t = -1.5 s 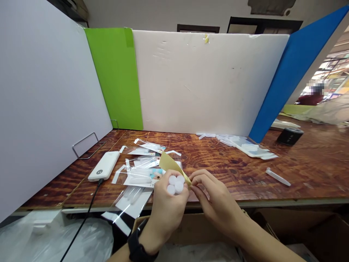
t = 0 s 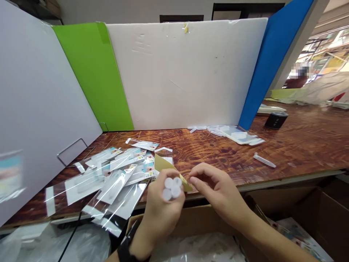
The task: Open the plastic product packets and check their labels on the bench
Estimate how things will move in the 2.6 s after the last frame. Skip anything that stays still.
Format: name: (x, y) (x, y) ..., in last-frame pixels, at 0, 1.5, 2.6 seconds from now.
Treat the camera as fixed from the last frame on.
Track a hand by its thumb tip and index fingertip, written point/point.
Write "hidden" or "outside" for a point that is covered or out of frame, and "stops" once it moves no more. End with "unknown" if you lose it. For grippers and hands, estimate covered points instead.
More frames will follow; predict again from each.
yellow label backing sheet: (170, 169) (157, 172) (157, 171)
left hand: (181, 185)/(180, 178) (181, 190)/(183, 186) (182, 190)/(185, 186)
right hand: (190, 179)/(188, 184) (189, 186)/(185, 188) (191, 192)/(193, 202)

